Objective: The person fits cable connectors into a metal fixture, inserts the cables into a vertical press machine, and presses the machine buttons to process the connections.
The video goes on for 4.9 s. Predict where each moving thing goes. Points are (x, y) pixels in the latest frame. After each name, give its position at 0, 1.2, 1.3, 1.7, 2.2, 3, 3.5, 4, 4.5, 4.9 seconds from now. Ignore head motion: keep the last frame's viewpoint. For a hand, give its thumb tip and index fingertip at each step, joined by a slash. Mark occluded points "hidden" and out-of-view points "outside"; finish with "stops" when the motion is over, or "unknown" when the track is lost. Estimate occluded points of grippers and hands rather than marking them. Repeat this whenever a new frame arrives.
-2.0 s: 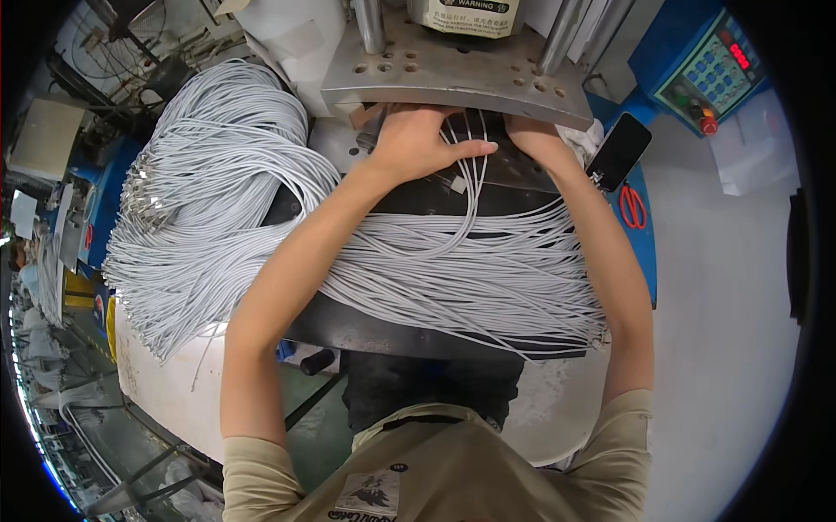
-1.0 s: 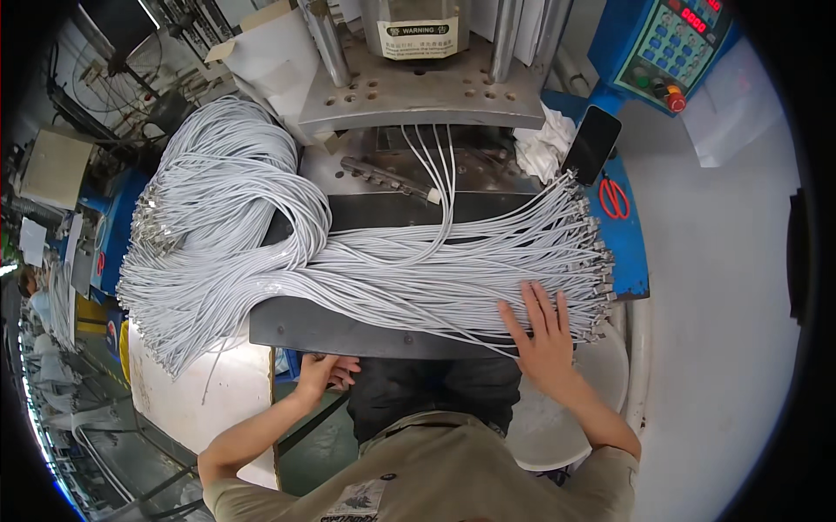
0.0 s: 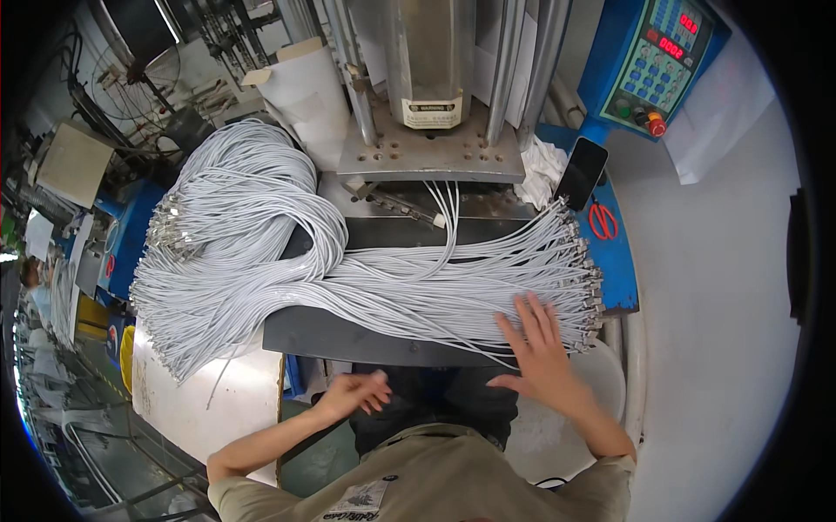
metal connector fixture bar: (402, 206) (402, 206) (402, 206) (402, 206) (402, 206) (404, 210) (423, 231) (434, 275) (428, 293) (430, 292)
bunch of four white cables: hidden (401, 238) (402, 241) (429, 258) (391, 223) (410, 335) (406, 336) (406, 351) (414, 358) (415, 355)
left hand: (377, 376)/(386, 391) (370, 246)/(372, 238) (371, 247)/(373, 241) (374, 281)/(389, 266) (319, 240)/(314, 226) (423, 314)/(434, 313) (414, 306)/(418, 307) (427, 322)/(430, 322) (428, 325)/(434, 327) (427, 328)/(432, 330)
right hand: (505, 363)/(500, 311) (428, 241)/(428, 232) (439, 244)/(438, 235) (466, 257)/(471, 248) (472, 244)/(479, 239) (455, 252)/(443, 230) (463, 238)/(462, 221) (432, 274)/(437, 288) (432, 288)/(438, 310) (441, 280)/(442, 309)

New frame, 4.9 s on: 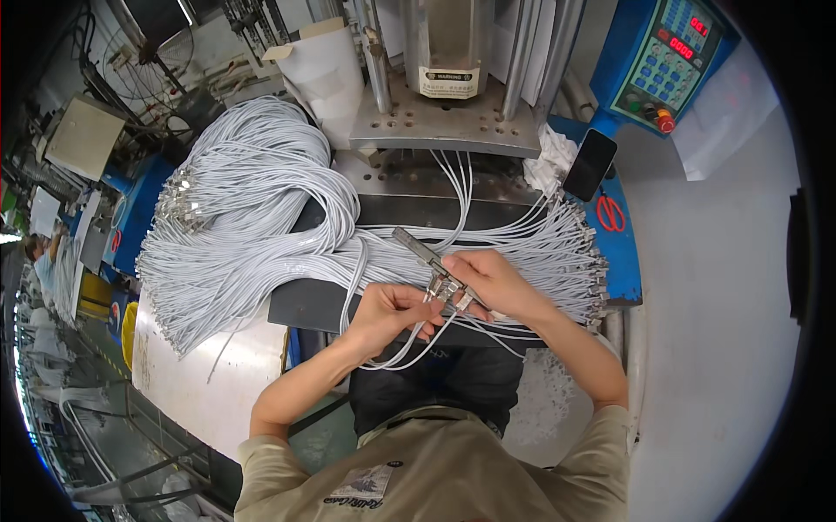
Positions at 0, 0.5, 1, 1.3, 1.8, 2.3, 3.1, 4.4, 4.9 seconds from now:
metal connector fixture bar: (440, 266) (450, 259) (447, 271) (445, 274) (457, 270) (516, 229) hidden hidden hidden
bunch of four white cables: (461, 185) (461, 185) (461, 185) (461, 185) (461, 185) (453, 165) (398, 228) (314, 161) (314, 161)
bunch of four white cables: (421, 331) (425, 331) (430, 330) (441, 332) (459, 324) (491, 264) (491, 264) (462, 188) (458, 179)
left hand: (435, 303)/(439, 306) (425, 288)/(436, 309) (424, 285)/(437, 310) (427, 290)/(442, 310) (434, 289)/(443, 296) (460, 183)/(454, 181) (398, 267)/(395, 275) (487, 191)/(466, 182) (482, 247)/(473, 207)
right hand: (451, 256)/(451, 286) (446, 290)/(450, 270) (444, 300)/(449, 277) (450, 295)/(456, 279) (466, 281)/(466, 266) (490, 133)/(491, 119) (430, 171)/(461, 174) (485, 114)/(487, 104) (476, 155)/(462, 130)

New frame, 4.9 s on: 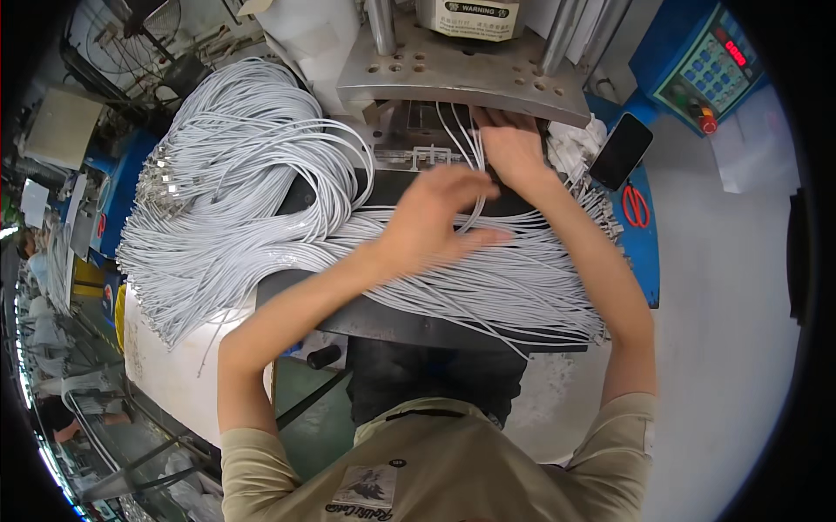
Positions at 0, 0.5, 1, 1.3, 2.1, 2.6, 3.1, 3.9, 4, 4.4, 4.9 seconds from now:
bunch of four white cables: (303, 129) (303, 129) (303, 129) (303, 129) (279, 124) (190, 156) hidden hidden hidden hidden hidden
bunch of four white cables: hidden hidden hidden hidden hidden hidden hidden hidden hidden (430, 219) (412, 214)
left hand: (500, 243)/(491, 194) (380, 371)/(379, 354) (342, 321)/(350, 334) (344, 321)/(353, 337) (293, 135)/(298, 118) (178, 173)/(180, 159) (476, 320)/(498, 309) (310, 212)/(302, 198) (298, 218)/(292, 204) (381, 226)/(382, 216) (390, 217)/(386, 206)
right hand: (490, 127)/(475, 98) (495, 335)/(496, 280) (533, 340)/(519, 298) (525, 343)/(521, 298) (518, 345)/(521, 298) (516, 348)/(519, 298) (502, 190)/(497, 175) (515, 196)/(517, 191) (562, 268)/(563, 259) (560, 331)/(552, 297) (439, 226)/(440, 206)

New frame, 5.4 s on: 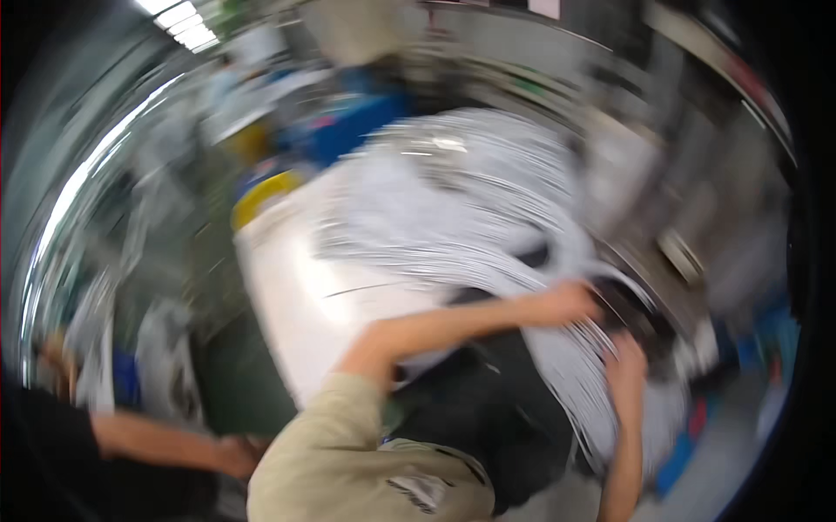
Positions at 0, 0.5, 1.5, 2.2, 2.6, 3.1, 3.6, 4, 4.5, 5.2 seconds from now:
bunch of four white cables: (594, 333) hidden hidden hidden hidden hidden (583, 337) (609, 333) (627, 378) (607, 339)
left hand: (583, 322)/(594, 319) (601, 313)/(602, 307) (609, 314)/(606, 302) (601, 303)/(603, 297) (598, 303)/(601, 294) (615, 322)/(615, 312) (551, 313)/(563, 309) (604, 329)/(597, 312) (589, 351)/(595, 343) (574, 304)/(577, 308)
right hand: (607, 354)/(613, 341) (607, 338)/(618, 327) (613, 310)/(621, 312) (604, 340)/(614, 332) (605, 339)/(615, 328) (614, 346)/(625, 334) (607, 378)/(611, 358) (609, 365)/(624, 355) (656, 406)/(660, 401) (641, 384)/(654, 371)

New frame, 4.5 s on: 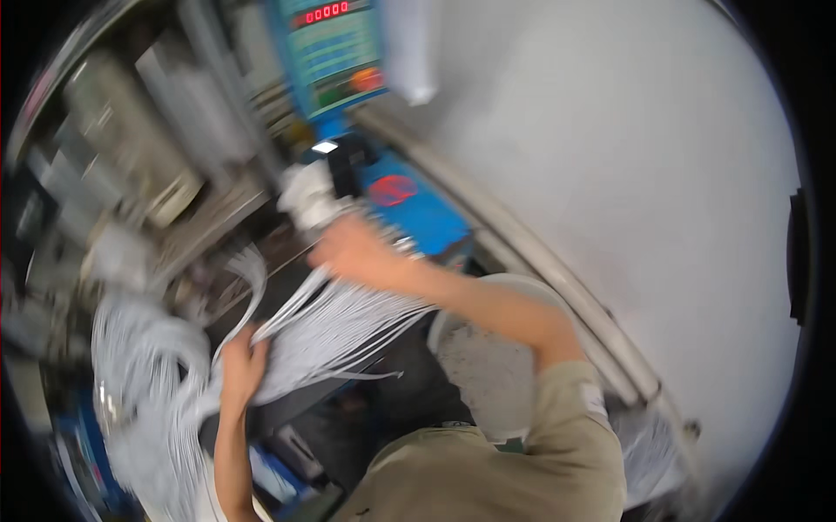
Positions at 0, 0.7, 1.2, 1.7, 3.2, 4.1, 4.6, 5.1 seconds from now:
metal connector fixture bar: hidden (223, 303) (223, 303) (234, 304) (254, 328) (261, 336) (275, 359) (277, 353)
bunch of four white cables: (294, 303) (238, 334) (299, 393) (285, 388) (296, 395) (305, 393) (316, 396) (322, 388)
left hand: (263, 342)/(261, 331) (201, 367)/(209, 362) (291, 360)/(302, 356) (271, 357)/(279, 354) (284, 371)/(290, 373) (284, 376)/(286, 358) (296, 383)/(296, 371) (298, 379)/(298, 366)
right hand: (328, 267)/(325, 261) (300, 288)/(287, 274) (288, 311)/(272, 306) (276, 287)/(270, 275) (275, 351)/(287, 341) (283, 352)/(297, 344) (304, 370)/(307, 354) (302, 358)/(307, 344)

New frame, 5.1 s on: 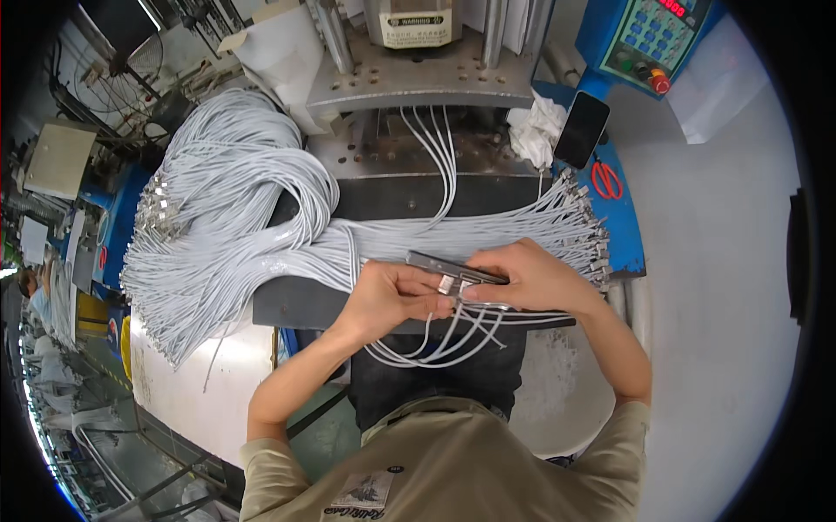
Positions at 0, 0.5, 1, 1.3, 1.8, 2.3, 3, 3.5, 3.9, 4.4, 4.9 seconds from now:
metal connector fixture bar: (458, 270) (497, 218) (497, 218) (497, 218) (498, 211) (492, 161) hidden hidden hidden hidden hidden
bunch of four white cables: (439, 146) (439, 146) (403, 155) (357, 208) (241, 179) stops
bunch of four white cables: (464, 329) (477, 259) (477, 259) (477, 259) (484, 257) (475, 197) (443, 161) stops
left hand: (443, 302)/(448, 288) (450, 177)/(449, 186) (405, 167)/(420, 179) (332, 259)/(342, 272) (314, 173)/(323, 214) (487, 274)/(467, 264) (458, 160)/(435, 132) (474, 426)/(484, 402) (344, 333)/(357, 345) (336, 330)/(364, 353) (347, 334)/(373, 361)
right hand: (470, 288)/(479, 274) (465, 125)/(469, 109) (451, 97)/(460, 103) (411, 155)/(444, 146) (524, 232)/(538, 219) (530, 161)/(529, 180) (456, 129)/(443, 108) (475, 170)/(447, 136) (524, 337)/(512, 284) unknown

